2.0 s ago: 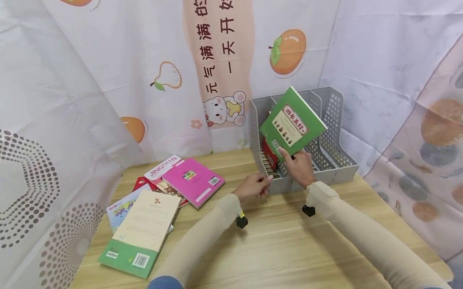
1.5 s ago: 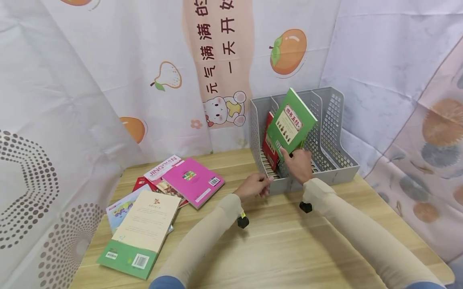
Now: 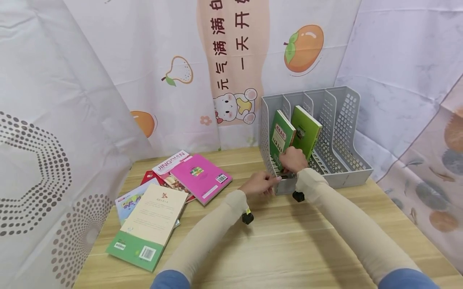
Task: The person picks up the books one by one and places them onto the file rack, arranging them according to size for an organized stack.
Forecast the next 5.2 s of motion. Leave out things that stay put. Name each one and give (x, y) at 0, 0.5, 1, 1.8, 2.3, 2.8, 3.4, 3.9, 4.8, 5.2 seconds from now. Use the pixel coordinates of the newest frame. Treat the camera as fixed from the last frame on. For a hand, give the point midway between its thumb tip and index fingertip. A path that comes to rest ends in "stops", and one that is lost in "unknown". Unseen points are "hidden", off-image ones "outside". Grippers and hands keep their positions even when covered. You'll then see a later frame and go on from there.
pink book: (200, 177) (200, 177) (200, 177) (200, 178) (199, 177) (199, 179) (208, 173) (205, 161) (208, 158) (226, 163)
left hand: (281, 184) (255, 172) (223, 169) (192, 173) (183, 179) (188, 184) (192, 186) (203, 184) (202, 173) (217, 177)
right hand: (288, 160) (279, 152) (259, 150) (240, 158) (229, 170) (226, 185) (223, 173) (224, 163) (233, 168) (239, 175)

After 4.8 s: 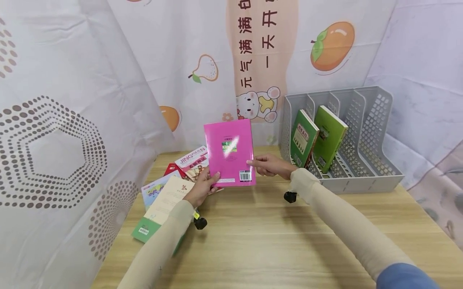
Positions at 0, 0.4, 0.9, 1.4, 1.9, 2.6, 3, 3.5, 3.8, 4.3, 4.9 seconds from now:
pink book: (229, 153) (246, 159) (260, 147) (288, 133) (323, 127) (349, 140) (357, 142) (347, 137) (339, 135) (330, 137) (327, 135)
left hand: (223, 169) (237, 173) (244, 176) (261, 178) (285, 182) (303, 184) stops
right hand: (254, 165) (259, 172) (270, 164) (294, 153) (323, 150) (348, 161) (356, 164) (353, 166) (346, 162) (332, 162) (328, 159)

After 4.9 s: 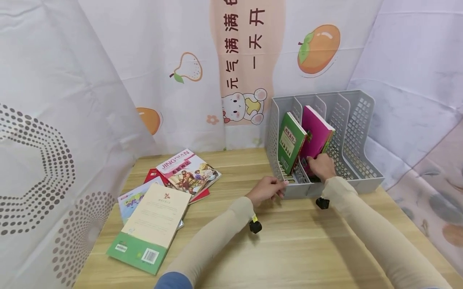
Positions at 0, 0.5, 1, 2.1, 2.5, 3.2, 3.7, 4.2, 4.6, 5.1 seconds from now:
cream book with green band: (152, 226) (152, 226) (152, 226) (152, 226) (152, 226) (152, 226) (155, 229) (156, 232) (157, 218) (178, 200)
left hand: (291, 188) (291, 188) (278, 179) (226, 170) (206, 173) (155, 198) (139, 223) (138, 232) (144, 218) (167, 203)
right hand: (315, 162) (315, 165) (324, 145) (255, 161) (240, 167) (218, 180) (210, 189) (208, 193) (206, 200) (194, 206)

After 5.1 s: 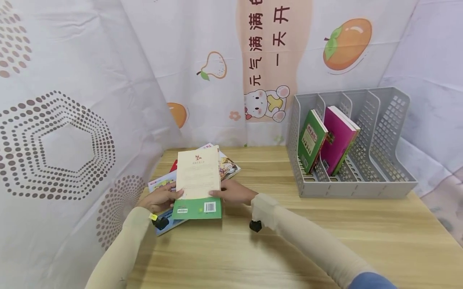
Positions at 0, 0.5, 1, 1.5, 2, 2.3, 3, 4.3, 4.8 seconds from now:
cream book with green band: (198, 183) (205, 182) (223, 164) (249, 152) (273, 142) (288, 138) (323, 131) (367, 131) (391, 134)
left hand: (189, 190) (197, 189) (205, 187) (232, 184) (253, 186) (267, 187) (300, 184) (307, 185) (308, 185)
right hand: (213, 194) (216, 190) (231, 173) (257, 165) (279, 156) (294, 153) (324, 151) (363, 154) (386, 158)

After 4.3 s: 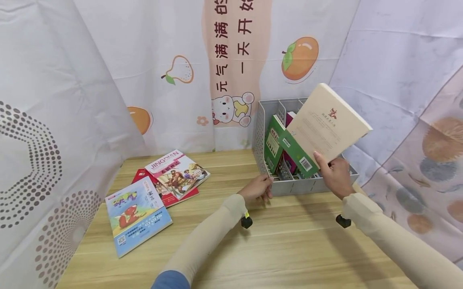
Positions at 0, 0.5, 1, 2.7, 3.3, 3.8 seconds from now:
cream book with green band: (323, 131) (342, 134) (363, 136) (324, 137) stops
right hand: (321, 151) (339, 154) (357, 154) (326, 155) (324, 156) (323, 159)

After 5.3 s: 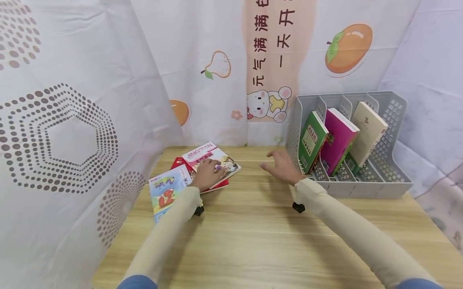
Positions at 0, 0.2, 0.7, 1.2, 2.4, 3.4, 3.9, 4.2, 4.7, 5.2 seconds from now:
light blue picture book: (169, 195) (169, 195) (169, 195) (177, 196) (179, 190) (210, 164) (223, 154) (237, 143) (253, 136) (279, 131)
left hand: (226, 167) (217, 168) (192, 176) (168, 186) (164, 185) (204, 165) (227, 165) (220, 171) (219, 175) (227, 176)
right hand: (269, 160) (260, 163) (245, 171) (238, 175) (240, 179) (224, 190) (245, 180) (251, 173) (263, 168) (280, 164)

